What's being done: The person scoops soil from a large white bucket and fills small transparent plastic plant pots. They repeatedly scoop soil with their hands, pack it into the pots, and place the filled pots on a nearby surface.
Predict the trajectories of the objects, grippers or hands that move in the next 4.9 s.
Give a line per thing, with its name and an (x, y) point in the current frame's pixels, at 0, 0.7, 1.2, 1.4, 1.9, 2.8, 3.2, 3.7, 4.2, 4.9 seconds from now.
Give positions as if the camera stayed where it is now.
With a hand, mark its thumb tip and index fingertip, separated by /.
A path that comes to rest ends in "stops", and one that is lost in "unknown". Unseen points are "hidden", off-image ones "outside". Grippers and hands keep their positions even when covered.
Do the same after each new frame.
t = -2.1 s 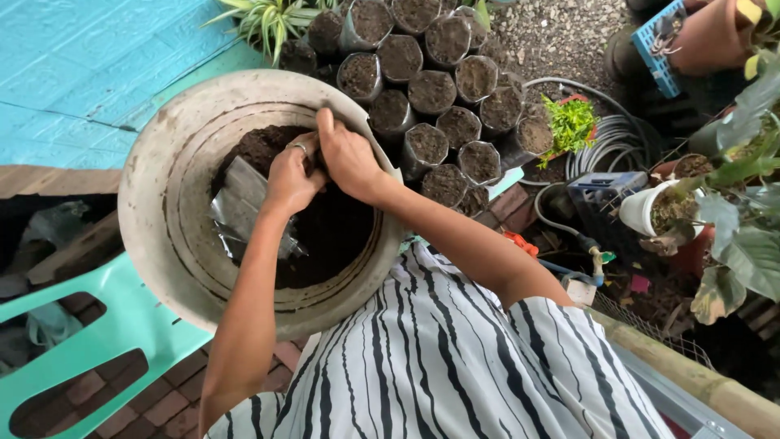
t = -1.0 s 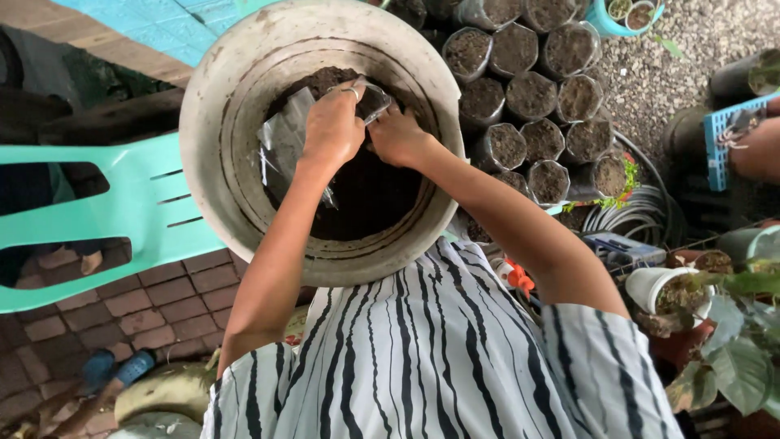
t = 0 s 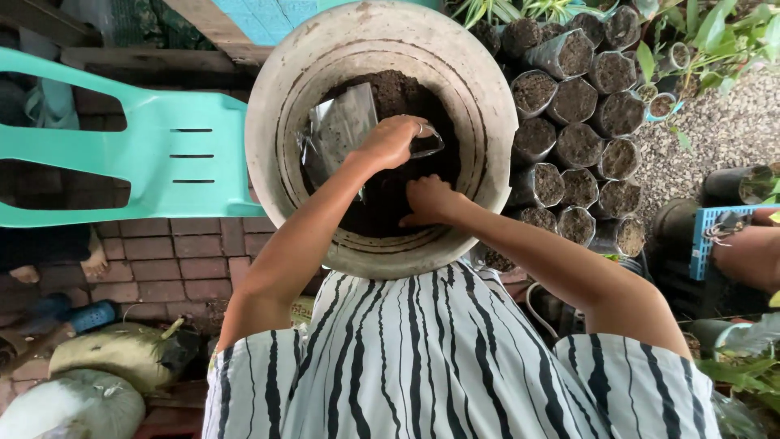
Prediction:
small transparent plastic planting bag: (423, 139) (424, 137) (438, 130) (436, 134) (432, 114) (435, 138) (430, 131) (432, 135) (443, 137) (433, 132)
left hand: (406, 138)/(426, 133) (413, 148)/(431, 118) (437, 162)/(433, 120) (438, 148)/(445, 111) (416, 129)/(428, 91) (414, 141)/(444, 122) (430, 145)/(437, 112) (433, 149)/(439, 114) (433, 152)/(443, 115) (430, 146)/(440, 113)
right hand: (403, 227)/(420, 193) (440, 155)/(452, 125) (436, 127)/(445, 107) (442, 135)/(442, 125) (388, 184)/(409, 138) (422, 226)/(406, 220) (443, 108)/(448, 97) (449, 134)/(440, 123) (452, 120)/(464, 107) (446, 143)/(446, 125)

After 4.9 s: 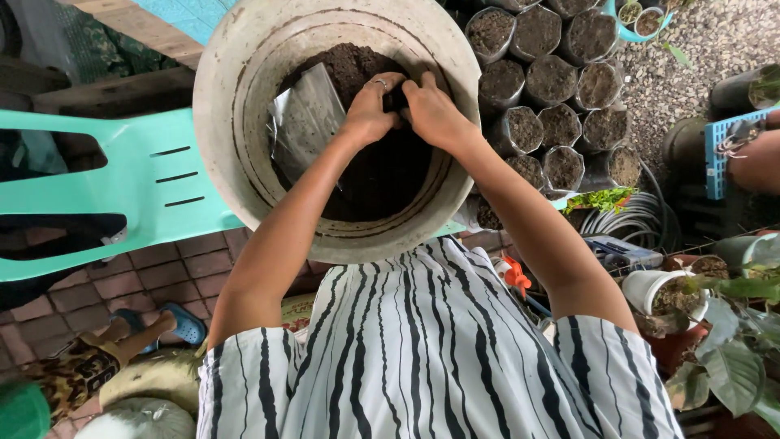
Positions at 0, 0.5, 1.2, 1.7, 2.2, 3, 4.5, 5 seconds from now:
left hand: (396, 117)/(400, 79) (391, 117)/(404, 81) (394, 107)/(382, 91) (387, 106)/(374, 97) (386, 115)/(379, 108) (397, 102)/(387, 98) (394, 112)/(383, 113) (393, 112)/(381, 112)
right hand: (412, 111)/(408, 91) (414, 114)/(410, 95) (404, 80)/(417, 87) (418, 92)/(424, 73) (413, 107)/(422, 79) (422, 111)/(421, 101) (406, 109)/(401, 94) (404, 125)/(413, 99)

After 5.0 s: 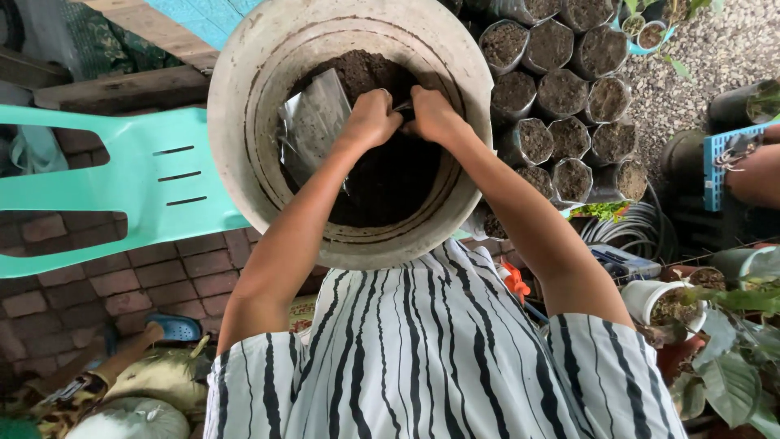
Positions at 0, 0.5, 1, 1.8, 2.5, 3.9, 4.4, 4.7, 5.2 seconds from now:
small transparent plastic planting bag: (403, 115) (409, 109) (409, 111) (404, 109) (407, 104) (403, 112) (396, 112) (381, 93) (406, 111)
left hand: (396, 115)/(385, 115) (380, 118)/(406, 97) (382, 108)/(406, 98) (395, 118)/(412, 85) (410, 117)/(418, 85) (384, 112)/(372, 107) (387, 110)/(377, 105) (361, 90)/(350, 89) (389, 111)/(379, 110)
right hand: (406, 128)/(416, 103) (421, 146)/(431, 151) (362, 214)/(382, 171) (410, 130)/(404, 114) (420, 98)/(410, 92) (408, 112)/(424, 96) (396, 108)/(408, 89) (403, 112)/(414, 115) (361, 219)/(383, 179)

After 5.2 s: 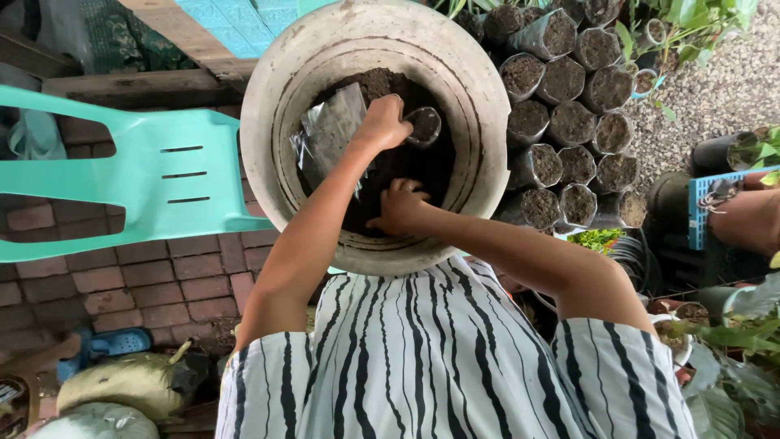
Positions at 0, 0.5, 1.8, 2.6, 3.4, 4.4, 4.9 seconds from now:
left hand: (406, 124)/(396, 123) (408, 122)/(410, 116) (413, 130)/(425, 105) (416, 118)/(410, 104) (418, 129)/(403, 125) (415, 128)/(408, 121) (411, 116)/(403, 114)
right hand: (368, 226)/(392, 189) (364, 231)/(387, 212) (438, 103)/(436, 94) (433, 126)/(447, 128) (450, 118)/(450, 108) (440, 127)/(445, 126) (420, 129)/(427, 111)

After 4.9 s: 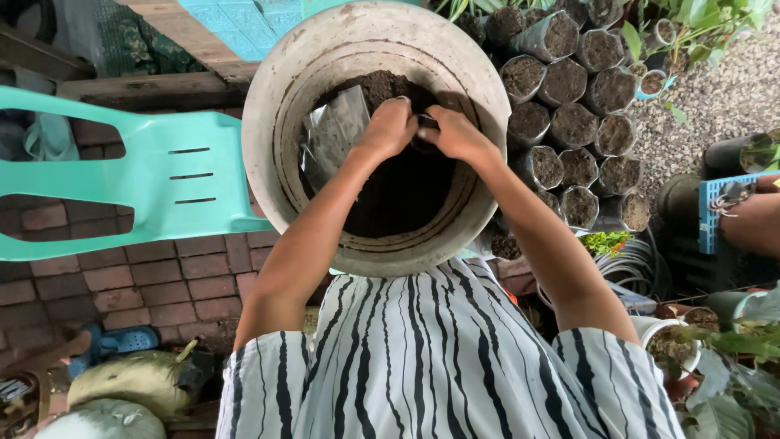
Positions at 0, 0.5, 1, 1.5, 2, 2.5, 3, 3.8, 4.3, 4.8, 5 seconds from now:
small transparent plastic planting bag: (424, 132) (417, 118) (415, 119) (423, 132) (424, 131) (426, 131) (429, 128) (421, 131) stops
small dark scrap of debris: hidden hidden hidden hidden hidden hidden hidden hidden hidden (446, 102) (450, 118)
left hand: (412, 120)/(405, 118) (404, 119)/(383, 123) (400, 116)/(383, 118) (418, 132)/(389, 141) (409, 128)/(404, 119) (411, 140)/(399, 146) (412, 131)/(406, 128) (408, 128)/(396, 122) (404, 128)/(396, 122) stops
right hand: (421, 133)/(428, 115) (417, 195)/(428, 192) (365, 227)/(388, 189) (372, 232)/(392, 200) (375, 234)/(396, 201) (387, 235)/(392, 231) (425, 185)/(417, 165) (436, 123)/(433, 103) (429, 128)/(426, 112) (435, 108)/(440, 101) (438, 104)/(440, 101)

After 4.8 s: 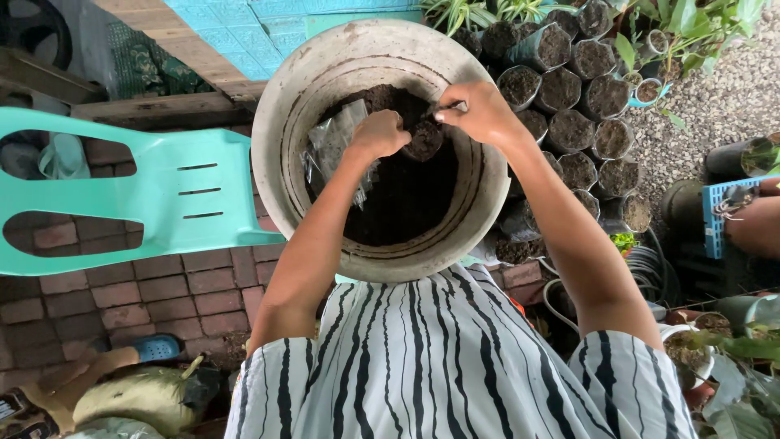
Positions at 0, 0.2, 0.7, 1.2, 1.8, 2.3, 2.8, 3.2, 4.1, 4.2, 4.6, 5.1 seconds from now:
small dark scrap of debris: (448, 110) (453, 125) (581, 19) hidden hidden hidden hidden hidden hidden hidden hidden hidden
left hand: (405, 139)/(397, 133) (406, 138)/(397, 132) (404, 142)/(388, 141) (410, 137)/(399, 135) (409, 143)/(391, 144) (414, 124)/(405, 112) (417, 127)/(419, 121) (416, 140)/(421, 128) (429, 142)/(433, 126) (427, 139)/(430, 125) (406, 147)/(392, 146) (400, 141)/(394, 143)
right hand: (438, 116)/(443, 109) (441, 112)/(443, 108) (581, 39)/(568, 27) (415, 139)/(422, 132) (417, 150)/(418, 143) (431, 131)/(433, 127) (412, 151)/(423, 130) (417, 149)/(415, 135) (379, 236)/(397, 210) (388, 235)/(399, 218) (410, 231)/(399, 229) (424, 189)/(412, 178)

